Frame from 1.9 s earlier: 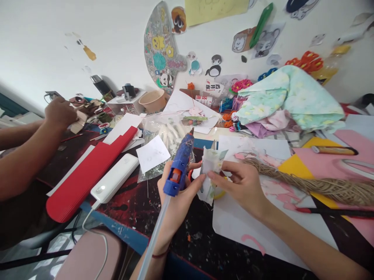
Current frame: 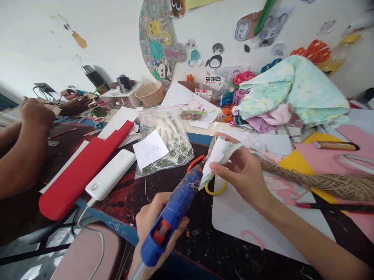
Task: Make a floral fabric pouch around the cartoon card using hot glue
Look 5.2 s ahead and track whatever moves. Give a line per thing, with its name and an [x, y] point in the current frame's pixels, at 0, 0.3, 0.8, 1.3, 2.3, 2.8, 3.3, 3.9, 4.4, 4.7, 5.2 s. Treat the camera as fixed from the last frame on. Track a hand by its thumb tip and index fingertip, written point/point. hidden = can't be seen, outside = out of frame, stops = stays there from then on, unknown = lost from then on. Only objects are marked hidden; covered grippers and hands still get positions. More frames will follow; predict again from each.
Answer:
blue hot glue gun: hidden [183, 208] [188, 209] [190, 213] [192, 218] [193, 219] [194, 217] [189, 223] [189, 220] stops
floral fabric pouch with cartoon card: [218, 158] [221, 157] [223, 158] [224, 159] [228, 159] [229, 160] [228, 160] stops
right hand: [211, 164]/[217, 135] [210, 165]/[216, 134] [211, 168]/[216, 135] [211, 170]/[215, 138] [214, 171]/[215, 156] [214, 170]/[217, 147] [214, 170]/[214, 145] [213, 171]/[216, 137] [212, 172]/[213, 143] stops

